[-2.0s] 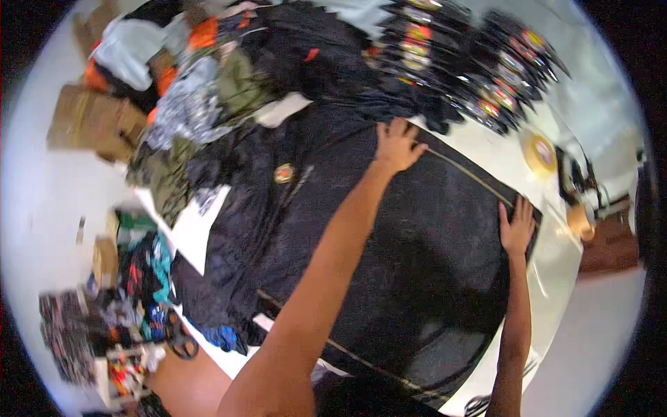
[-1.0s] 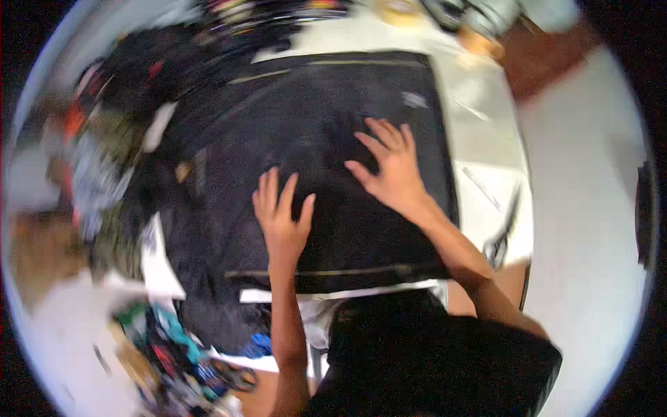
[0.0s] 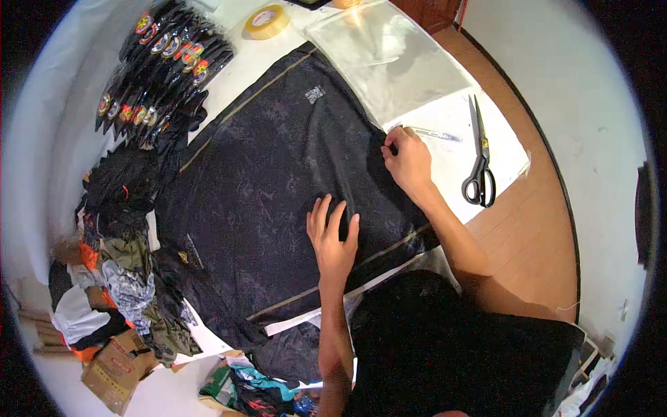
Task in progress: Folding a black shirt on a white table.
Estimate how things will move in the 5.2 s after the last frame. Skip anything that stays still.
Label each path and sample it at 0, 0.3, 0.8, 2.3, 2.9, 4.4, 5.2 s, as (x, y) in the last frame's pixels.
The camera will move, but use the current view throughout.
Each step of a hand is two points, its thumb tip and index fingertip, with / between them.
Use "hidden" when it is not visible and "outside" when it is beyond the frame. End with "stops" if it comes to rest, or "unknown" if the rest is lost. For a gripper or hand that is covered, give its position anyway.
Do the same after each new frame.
right hand: (383, 150)/(389, 142) (388, 152)/(395, 149) (389, 151)/(383, 141) (402, 153)/(409, 131) (392, 141)/(387, 127) (419, 115)/(416, 108) (430, 102)/(426, 94)

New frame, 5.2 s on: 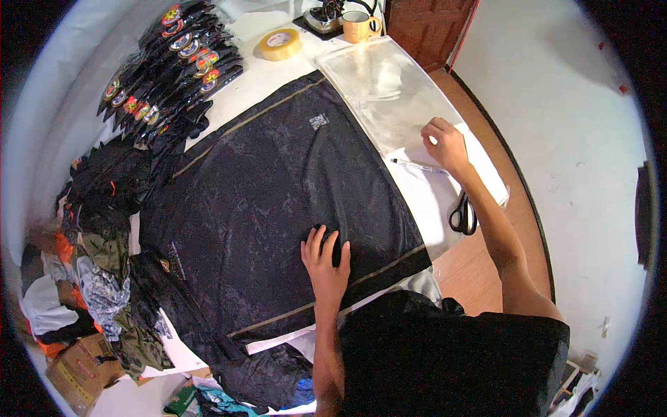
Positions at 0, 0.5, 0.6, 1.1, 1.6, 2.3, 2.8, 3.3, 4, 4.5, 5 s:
right hand: (424, 139)/(421, 131) (421, 145)/(419, 138) (422, 144)/(419, 138) (429, 141)/(422, 133) (438, 192)/(436, 187) (435, 213)/(435, 210) (429, 143)/(428, 131) (434, 138)/(436, 129) (432, 129)/(434, 123) (425, 142)/(422, 134) (429, 142)/(424, 135)

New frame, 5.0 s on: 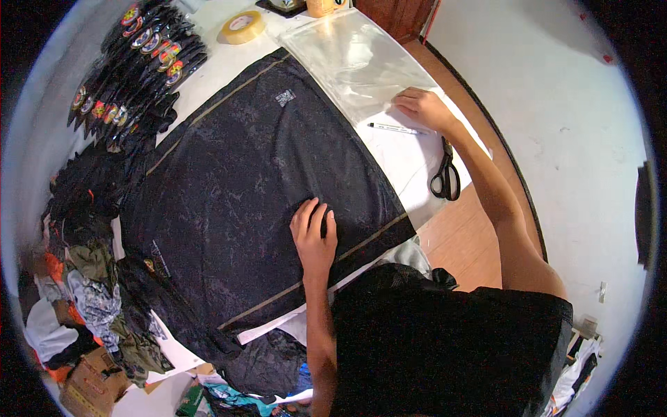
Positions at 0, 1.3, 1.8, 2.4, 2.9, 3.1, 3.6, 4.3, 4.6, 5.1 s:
black shirt with olive seams: hidden (250, 199) (252, 198) (247, 199) (245, 194) (242, 192) (238, 191) (240, 185) (238, 182) (242, 178)
clear plastic bag: (357, 64) (363, 70) (375, 77) (450, 59) (359, 45) (347, 47) (342, 47) (347, 46) (351, 56) (357, 70)
right hand: (403, 109)/(397, 103) (415, 110)/(410, 105) (433, 118)/(428, 112) (501, 9)/(503, 2) outside (339, 6)/(335, 3) (335, 14)/(332, 9) outside (335, 7)/(332, 4) (328, 22)/(330, 22)

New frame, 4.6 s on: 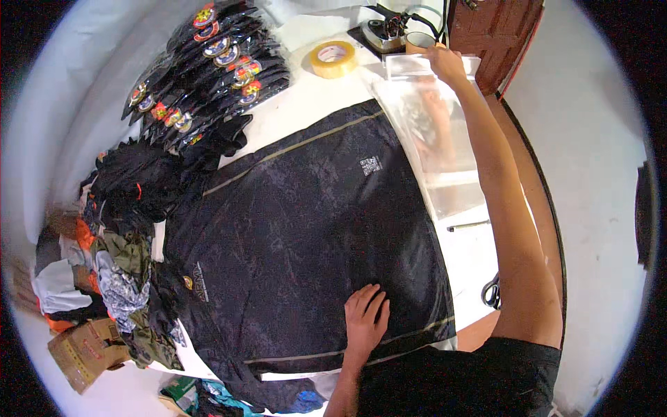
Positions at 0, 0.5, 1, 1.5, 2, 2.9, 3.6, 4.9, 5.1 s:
black shirt with olive seams: (302, 240) (307, 237) (302, 240) (306, 239) (301, 236) (266, 302) (264, 297) (284, 257) (275, 267)
clear plastic bag: (440, 120) (443, 137) (482, 159) (456, 141) (447, 135) (438, 143) stops
left hand: (386, 302)/(383, 293) (385, 303)/(383, 293) (386, 302)/(383, 292) (387, 300)/(384, 291) (388, 301)/(384, 292) (279, 334)/(267, 331) (259, 362)/(253, 356) (187, 373)/(169, 381) (242, 302)/(214, 298)
right hand: (432, 58)/(428, 53) (422, 73)/(423, 73) (534, 101)/(532, 98) (435, 65)/(438, 64) (426, 76)/(423, 66) (319, 346)/(301, 335) (367, 335)/(352, 331) (437, 263)/(429, 252) (420, 261)/(411, 249)

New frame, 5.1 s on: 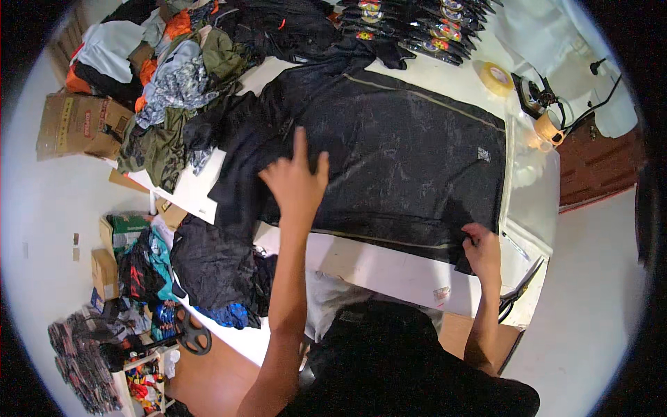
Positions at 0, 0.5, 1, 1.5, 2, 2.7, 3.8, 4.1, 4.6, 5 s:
black shirt with olive seams: (370, 158) (355, 163) (358, 160) (361, 155) (366, 147) (364, 138) (385, 157) stops
left hand: (321, 161)/(296, 138) (252, 220)/(233, 205) (214, 67)/(211, 63) (248, 165)/(236, 163) (237, 101)/(235, 103) (220, 159)/(222, 158) (219, 148)/(213, 156) (217, 147)/(212, 151) (215, 139)/(213, 141) (223, 143)/(218, 149)
right hand: (468, 242)/(467, 229) (496, 250)/(493, 238) (513, 194)/(515, 184) (497, 202)/(501, 192) (516, 195)/(516, 190) (507, 225)/(516, 214) (487, 243)/(491, 248) (493, 257)/(497, 258) (486, 265)/(489, 265) (483, 266)/(490, 264)

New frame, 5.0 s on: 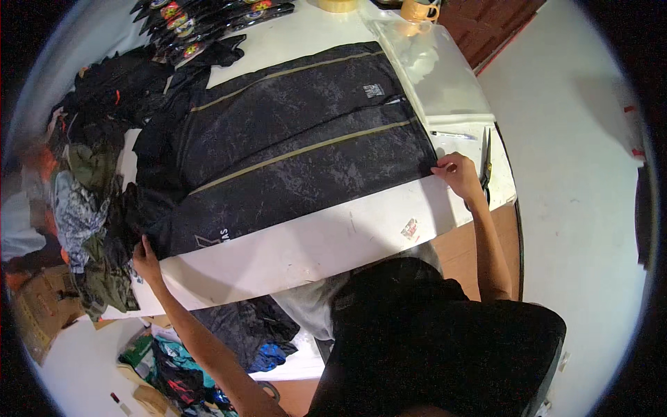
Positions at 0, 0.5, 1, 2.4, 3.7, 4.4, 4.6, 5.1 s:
black shirt with olive seams: (276, 146) (256, 155) (250, 153) (235, 144) (242, 146) (247, 145) (243, 149) (250, 139)
left hand: (142, 238)/(143, 245) (142, 222)/(145, 236) (144, 210)/(143, 213) (150, 244)/(152, 251) (145, 243)/(147, 246) (148, 244)/(151, 247) (146, 248)/(149, 252) (149, 238)/(155, 238)
right hand: (433, 171)/(439, 164) (434, 160)/(439, 157) (414, 118)/(418, 115) (281, 226)/(258, 203) (366, 110)/(351, 94) (387, 99)/(384, 90) (384, 97)/(381, 89) (391, 91)/(388, 86)

